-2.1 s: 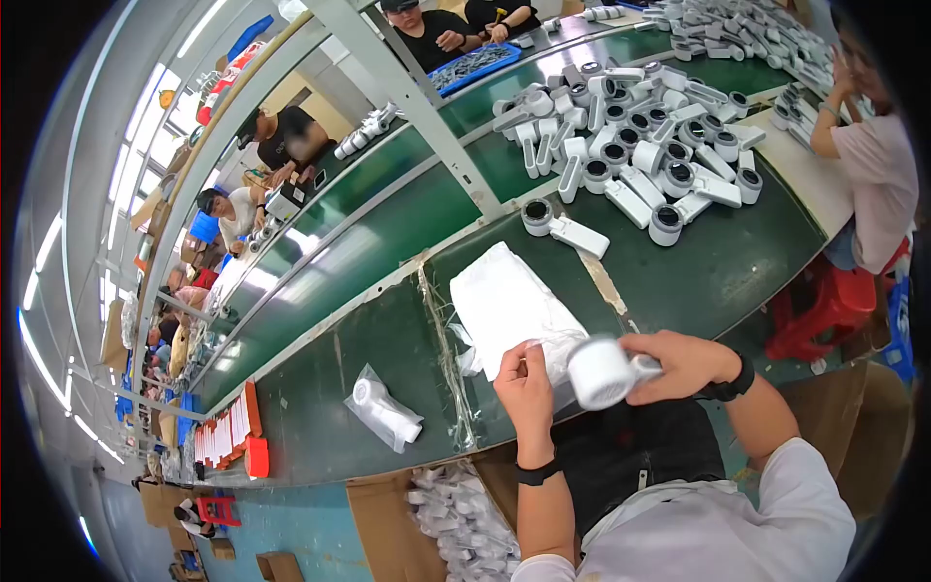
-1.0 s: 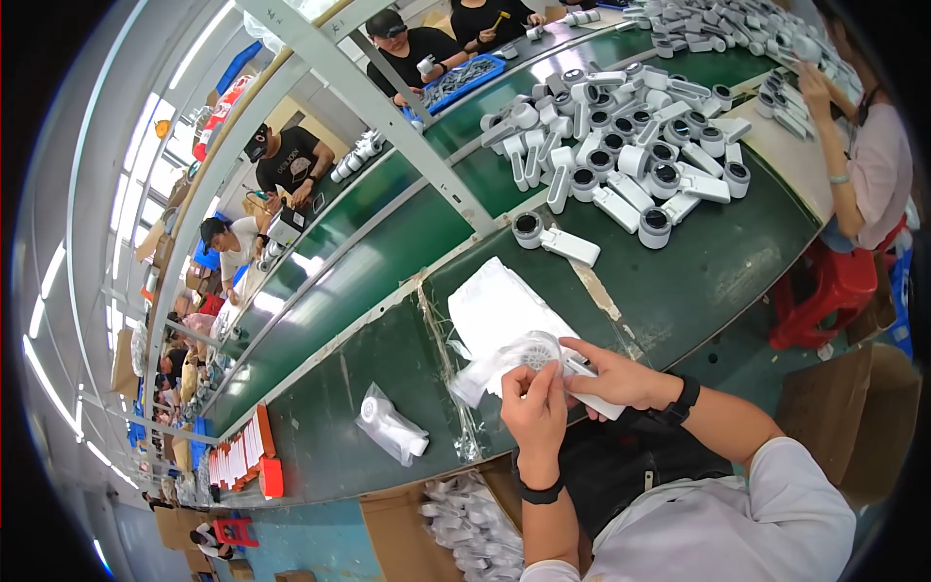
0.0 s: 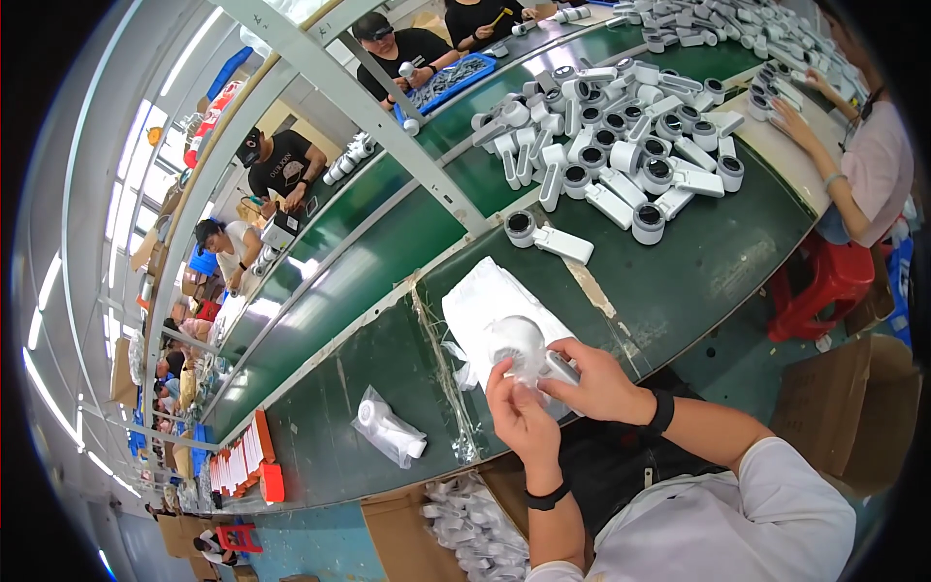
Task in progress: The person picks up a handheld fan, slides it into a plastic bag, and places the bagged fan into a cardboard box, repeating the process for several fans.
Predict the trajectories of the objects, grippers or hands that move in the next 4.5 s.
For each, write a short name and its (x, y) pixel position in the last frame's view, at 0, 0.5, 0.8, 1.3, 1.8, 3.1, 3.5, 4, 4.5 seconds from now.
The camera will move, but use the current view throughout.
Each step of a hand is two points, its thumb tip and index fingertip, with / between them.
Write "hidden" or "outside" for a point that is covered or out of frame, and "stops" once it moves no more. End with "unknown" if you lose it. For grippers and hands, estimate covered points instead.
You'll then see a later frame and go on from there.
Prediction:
white handheld fan: (535, 358) (539, 352) (535, 349) (545, 339) (499, 377) (411, 414) stops
white handheld fan: (547, 237) (547, 237) (547, 237) (547, 237) (547, 237) (609, 303) (568, 342) (582, 322) (595, 412)
clear plastic bag: (511, 349) (516, 345) (514, 346) (548, 343) (499, 377) (414, 416) stops
clear plastic bag: hidden hidden hidden hidden hidden (561, 391) (545, 376) (544, 382) (553, 377)
left hand: (523, 383)/(522, 379) (551, 380)/(549, 370) (536, 375)/(530, 365) (542, 393)/(525, 375) (515, 396)/(515, 372) (561, 406)/(557, 404) (539, 387)/(545, 381) (521, 387)/(530, 383) (539, 375)/(541, 365)
right hand: (550, 385)/(553, 345) (559, 384)/(554, 337) (556, 380)/(554, 332) (558, 351)/(549, 329) (557, 370)/(552, 360) (610, 354)/(599, 327) (561, 389)/(561, 353) (575, 362)/(575, 344) (625, 417)/(586, 359)

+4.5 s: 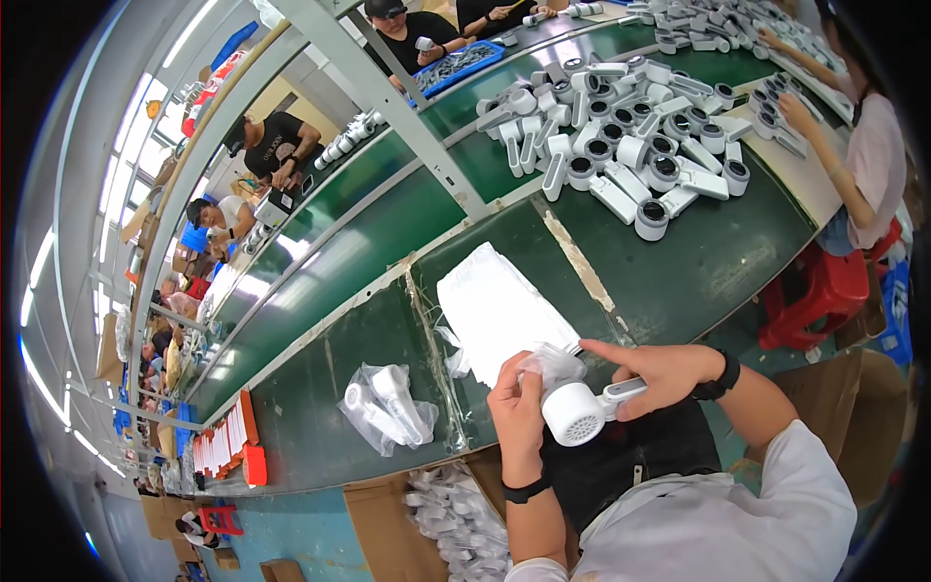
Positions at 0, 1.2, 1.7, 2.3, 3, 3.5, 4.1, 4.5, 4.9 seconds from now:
white handheld fan: (592, 406) (533, 356) (337, 450) (363, 425) stops
white handheld fan: (662, 212) (662, 212) (662, 212) (656, 216) (633, 242) (580, 315) (585, 302) (595, 398) (577, 368)
clear plastic bag: (550, 368) (540, 358) (337, 450) (359, 423) stops
left hand: (534, 366)/(536, 356) (555, 388)/(541, 364) (368, 464)/(353, 463) (355, 446)/(341, 451) (515, 340)/(508, 336) (537, 347)/(537, 344) (527, 346)/(533, 352) (535, 344)/(539, 344) (538, 359)/(538, 357)
right hand: (621, 413)/(583, 352) (573, 363)/(564, 345) (581, 378)/(577, 373) (681, 220)/(670, 195) (651, 270)/(644, 236) (572, 372)/(576, 330) (577, 344)/(581, 314) (623, 408)/(593, 344) (589, 388)/(571, 349)

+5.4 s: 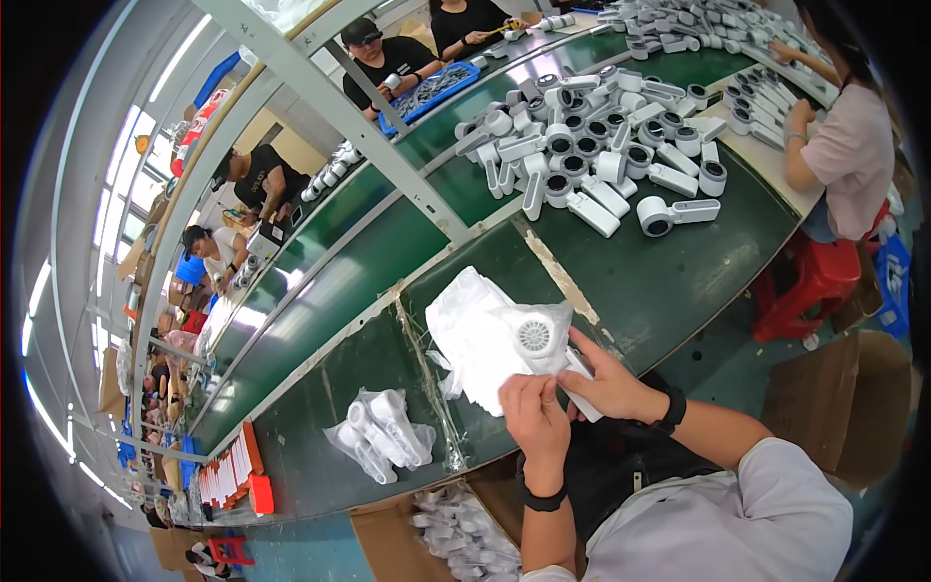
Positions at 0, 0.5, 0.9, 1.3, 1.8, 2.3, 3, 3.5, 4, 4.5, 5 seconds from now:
white handheld fan: (556, 359) (554, 359) (544, 357) (538, 371) (440, 423) (344, 472) (351, 460) stops
white handheld fan: (675, 214) (675, 214) (675, 214) (675, 214) (675, 214) (675, 214) (671, 216) (638, 239) (606, 319) stops
clear plastic bag: (529, 335) (538, 340) (544, 357) (538, 371) (450, 422) (341, 471) (348, 459) stops
left hand: (549, 375)/(545, 375) (547, 383)/(552, 385) (531, 393)/(512, 379) (541, 398)/(539, 372) (467, 446)/(449, 425) (361, 482)/(350, 489) (450, 425)/(436, 413) (497, 366)/(490, 357) (471, 337)/(462, 322) (516, 364)/(501, 352) (522, 363)/(511, 358)
right hand: (561, 374)/(565, 325) (557, 376)/(555, 338) (556, 374)/(557, 327) (569, 360)/(562, 347) (566, 394)/(559, 388) (579, 373)/(579, 371) (688, 229)/(679, 196) (656, 266)/(657, 240) (610, 337)/(603, 320) stops

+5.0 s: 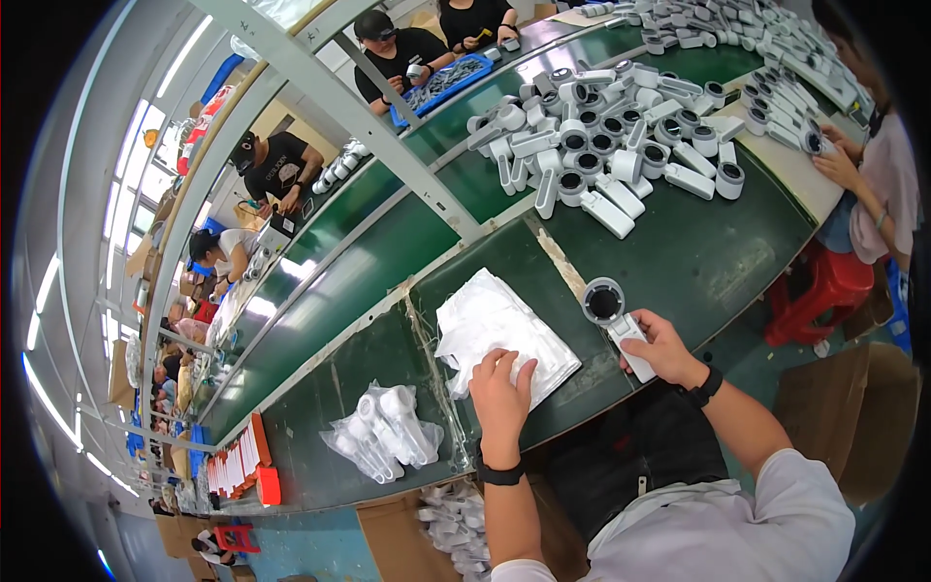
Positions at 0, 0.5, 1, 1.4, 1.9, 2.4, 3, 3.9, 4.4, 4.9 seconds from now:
white handheld fan: (618, 326) (616, 328) (581, 353) (571, 344) (588, 320) (569, 337) (580, 415) (566, 394) (571, 362) (539, 401)
clear plastic bag: hidden (514, 358) (561, 405) (556, 405) (560, 400) (546, 410) (541, 400) (515, 398) (571, 367) (544, 399)
left hand: (531, 364)/(521, 359) (515, 361)/(510, 358) (546, 389)/(548, 379) (554, 396)/(546, 379) (550, 398)/(543, 385) (516, 395)/(526, 396) (525, 392)/(536, 387) (574, 395)/(573, 384) (576, 407)/(560, 391) (552, 414)/(552, 385)
right hand: (623, 342)/(618, 325) (621, 345)/(618, 327) (579, 406)/(581, 356) (571, 387)/(572, 355) (585, 366)/(586, 339) (579, 376)/(577, 342) (614, 423)/(579, 369) (581, 407)/(571, 366) (590, 376)/(581, 345) (576, 388)/(574, 368)

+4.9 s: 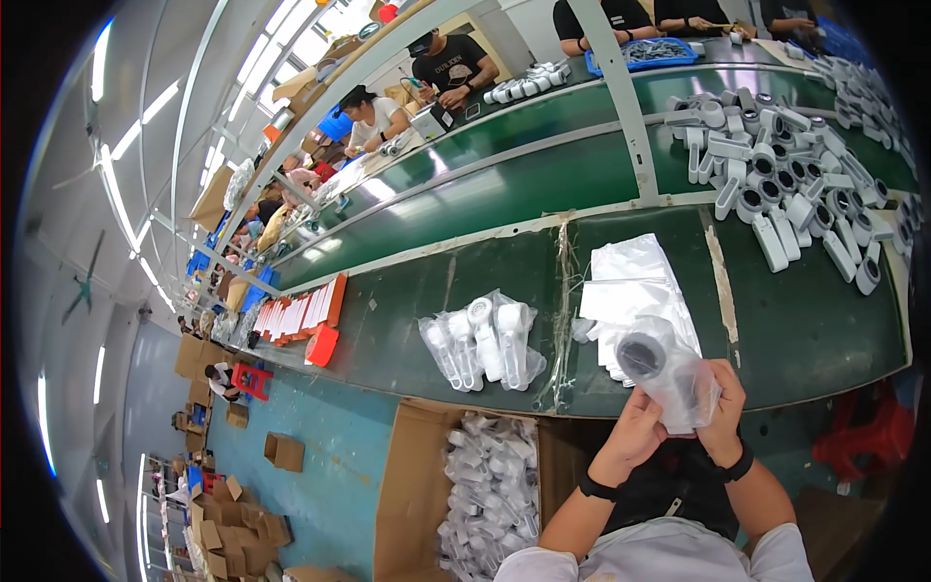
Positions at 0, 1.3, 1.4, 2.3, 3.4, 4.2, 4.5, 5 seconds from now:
white handheld fan: (659, 375) (420, 352) stops
white fan in plastic bag: (486, 336) (486, 336) (486, 336) (487, 320) (481, 314) (482, 312) (481, 306) (488, 301)
clear plastic bag: (666, 375) (420, 349) stops
left hand: (659, 395)/(666, 369) (431, 365)/(412, 368) (429, 361)/(408, 361) (490, 362)/(473, 345) (505, 357)/(455, 343) (492, 357)/(451, 356) stops
right hand: (692, 381)/(697, 361) (687, 388)/(685, 386) (687, 388)/(686, 386) (685, 392)/(686, 390) stops

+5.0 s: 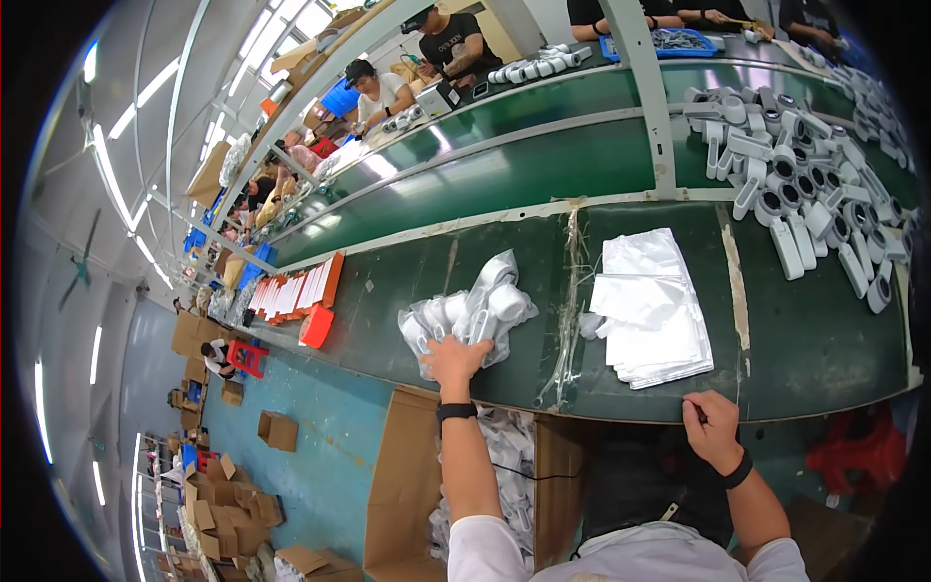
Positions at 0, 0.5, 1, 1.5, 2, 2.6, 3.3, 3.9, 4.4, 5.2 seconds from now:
white handheld fan: (502, 316) (502, 316) (507, 323) (540, 320) (547, 316) stops
white handheld fan: (458, 313) (458, 313) (467, 322) (477, 319) (453, 325) (440, 333) (445, 330) (433, 328) stops
white fan in plastic bag: (489, 288) (489, 288) (489, 288) (531, 284) stops
clear plastic bag: (502, 319) (502, 319) (508, 326) (540, 322) (547, 318) stops
clear plastic bag: (458, 313) (458, 313) (467, 322) (477, 319) (453, 325) (440, 333) (445, 330) (433, 328) stops
left hand: (488, 347)/(449, 343) (487, 346)/(452, 343) (491, 351)/(454, 346) (524, 350)/(488, 337) (537, 356)/(499, 335) (540, 352)/(513, 334) (547, 355)/(510, 333) (544, 356)/(506, 336) (539, 354)/(503, 336) (534, 350)/(499, 332)
right hand: (689, 403)/(690, 400) (689, 402)/(691, 399) (688, 403)/(689, 400) (688, 403)/(689, 400) (691, 400)/(692, 399) (703, 391)/(701, 391) (704, 389)/(703, 390) (697, 395)/(697, 395) stops

